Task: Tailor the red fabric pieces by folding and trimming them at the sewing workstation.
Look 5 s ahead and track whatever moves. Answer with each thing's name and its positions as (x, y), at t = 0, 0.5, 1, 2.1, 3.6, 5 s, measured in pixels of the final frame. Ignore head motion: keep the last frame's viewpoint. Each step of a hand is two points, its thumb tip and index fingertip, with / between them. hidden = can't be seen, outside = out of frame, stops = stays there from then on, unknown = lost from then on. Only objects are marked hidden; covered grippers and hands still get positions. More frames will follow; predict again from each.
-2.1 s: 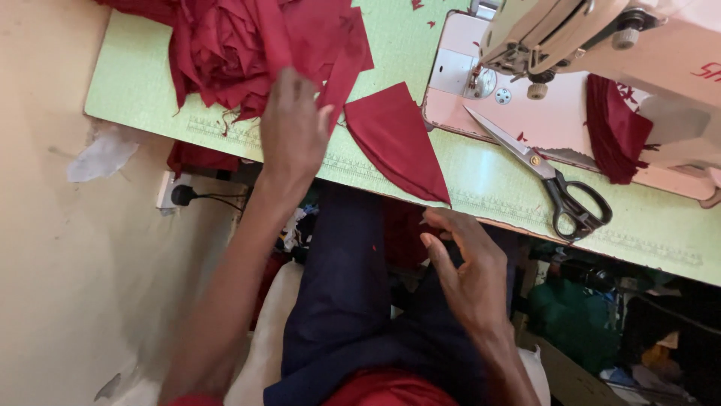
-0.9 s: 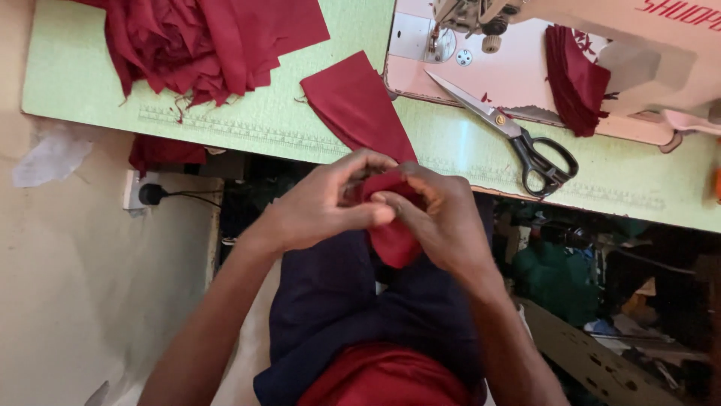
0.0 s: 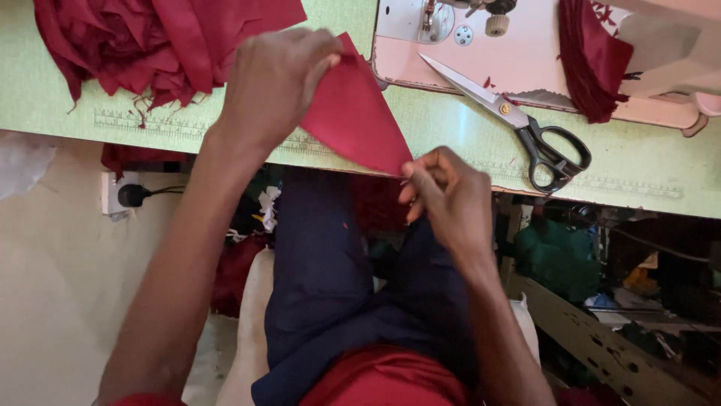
red fabric piece: (351, 113) (366, 97) (333, 101) (333, 101) hidden hidden
red fabric piece: hidden hidden hidden (382, 189) (372, 94) (336, 80)
left hand: (335, 58)/(333, 56) (348, 58)/(338, 42) (391, 117)/(362, 52) (384, 209)/(377, 181) (378, 99)/(353, 52) (207, 19)/(202, 19)
right hand: (406, 167)/(410, 181) (407, 153)/(417, 165) (387, 202)/(397, 155) (386, 174)/(405, 172) (408, 152)/(414, 173) (335, 156)/(329, 129)

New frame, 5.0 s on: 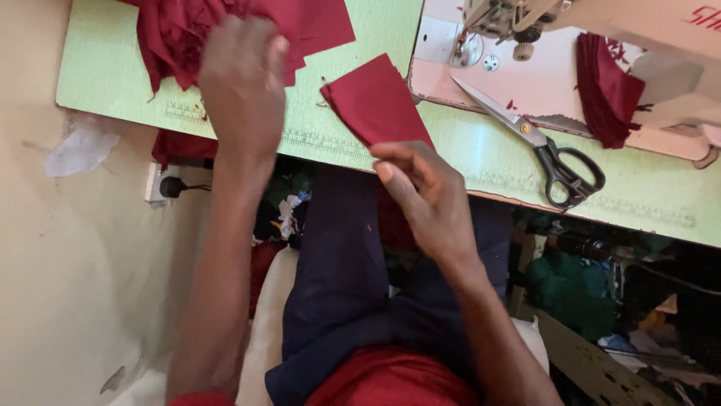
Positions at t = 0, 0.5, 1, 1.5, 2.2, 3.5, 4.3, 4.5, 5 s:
red fabric piece: hidden (365, 208) (398, 183) (394, 168) (396, 110) (382, 92) stops
red fabric piece: hidden hidden hidden hidden hidden hidden (384, 200) (407, 183) (399, 153)
left hand: (280, 46)/(275, 46) (378, 221)/(372, 159) (364, 159)/(371, 160) (361, 142)/(369, 137) (374, 89)/(348, 86) (301, 5)/(316, 25) (385, 155)/(405, 155) (398, 161)/(404, 152) (375, 135)/(377, 126)
right hand: (376, 168)/(372, 144) (372, 193)/(379, 174) (439, 210)/(446, 199) (430, 222)/(424, 223) (431, 162)/(439, 177) (416, 199)/(430, 151) (394, 182)/(398, 174) (414, 175)/(415, 165) (419, 209)/(425, 208)

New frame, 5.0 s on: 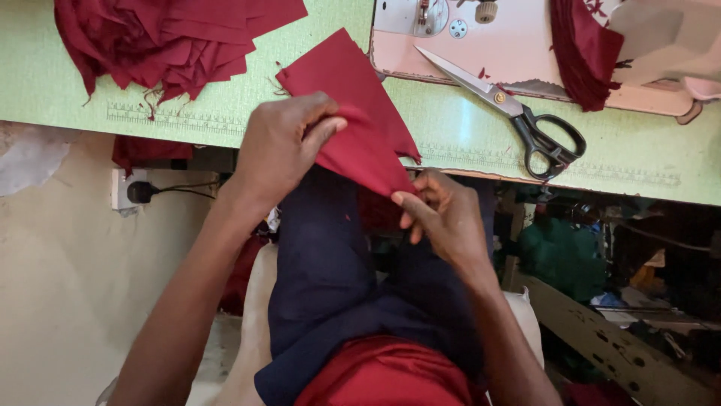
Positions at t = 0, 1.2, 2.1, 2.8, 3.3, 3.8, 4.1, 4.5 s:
red fabric piece: (360, 149) (344, 90) (340, 95) (327, 107) stops
red fabric piece: hidden hidden hidden hidden hidden (81, 18) (273, 187) (372, 172)
left hand: (341, 126)/(342, 116) (338, 129)/(335, 120) (344, 137)/(345, 128) (374, 119)/(347, 55) (180, 9)/outside outside (327, 115)/(340, 97) (370, 199)/(380, 175)
right hand: (397, 198)/(404, 196) (398, 141)/(418, 141) (397, 165)/(391, 151) (380, 192)/(387, 143) (401, 199)/(431, 147) (384, 184)/(395, 145) (331, 128)/(336, 106) (395, 118)/(423, 145)

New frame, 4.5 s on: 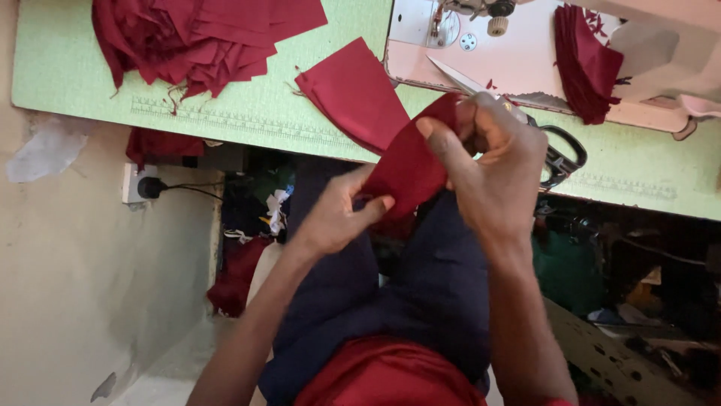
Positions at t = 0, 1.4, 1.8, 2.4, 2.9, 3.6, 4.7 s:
red fabric piece: (411, 164) (396, 101) (380, 103) (355, 88) (355, 88) (355, 88) hidden
red fabric piece: hidden hidden hidden hidden (357, 197) (372, 162) (381, 109)
left hand: (392, 197)/(401, 175) (396, 118)/(380, 68) (384, 104)/(366, 55) unknown
right hand: (426, 118)/(451, 144) (420, 156)/(436, 166) (431, 156)/(444, 164) (399, 169)/(392, 171) (344, 159)/(339, 148) (397, 219)/(402, 216) (434, 177)/(430, 183)

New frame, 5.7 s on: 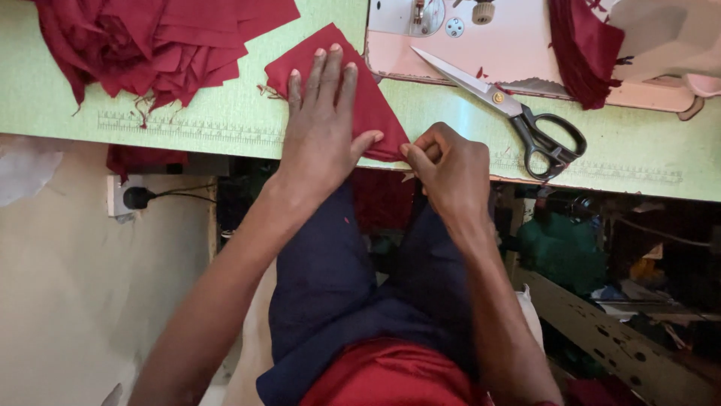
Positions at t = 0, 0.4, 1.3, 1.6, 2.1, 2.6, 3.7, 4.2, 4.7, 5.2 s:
red fabric piece: (363, 99) (336, 105) (336, 105) (336, 105) (336, 105) hidden hidden hidden hidden hidden
red fabric piece: hidden hidden hidden (312, 175) (381, 228) (344, 132) (356, 106) (337, 111) stops
left hand: (379, 136)/(351, 64) (380, 132)/(345, 56) (219, 43)/(221, 29) (331, 215)/(327, 198) (400, 215)/(395, 167) (318, 85)/(311, 89) (378, 129)/(343, 62) (335, 88)/(307, 36) outside (147, 53)/(194, 54)
right hand: (402, 148)/(413, 159) (392, 172)/(405, 137) (383, 194)/(388, 160) (342, 171)/(319, 177) (396, 167)/(386, 178) (404, 187)/(400, 199) (401, 154)/(419, 161) (380, 202)/(385, 150) (379, 202)/(386, 153) (362, 173)/(370, 118)

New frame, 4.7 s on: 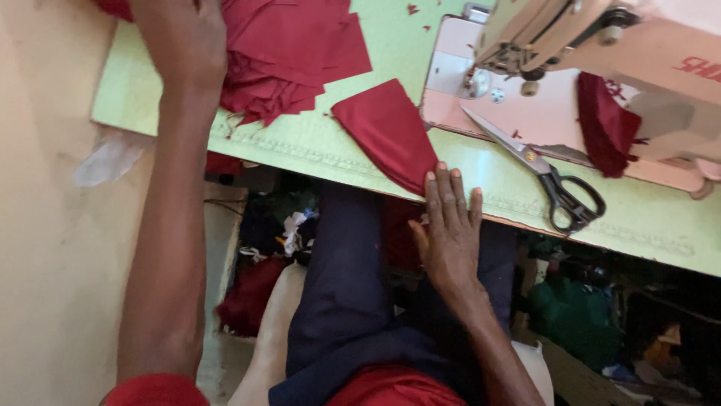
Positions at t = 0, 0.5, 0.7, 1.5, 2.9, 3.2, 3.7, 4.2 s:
red fabric piece: hidden (316, 93) (402, 206) (425, 213) (402, 140) (398, 136) (388, 111) (391, 116)
left hand: outside (297, 55)/(322, 63) (395, 157)/(394, 174) (411, 194)/(446, 137) (391, 103)/(388, 97) (388, 103)/(378, 94) (412, 162)/(406, 156) (407, 173)/(403, 170)
right hand: (411, 220)/(428, 175) (426, 169)/(435, 130) (448, 146)/(384, 158) (425, 199)/(428, 189) (441, 189)/(448, 209) (438, 175)/(443, 193) (437, 178)/(450, 181) (433, 182)/(430, 172)

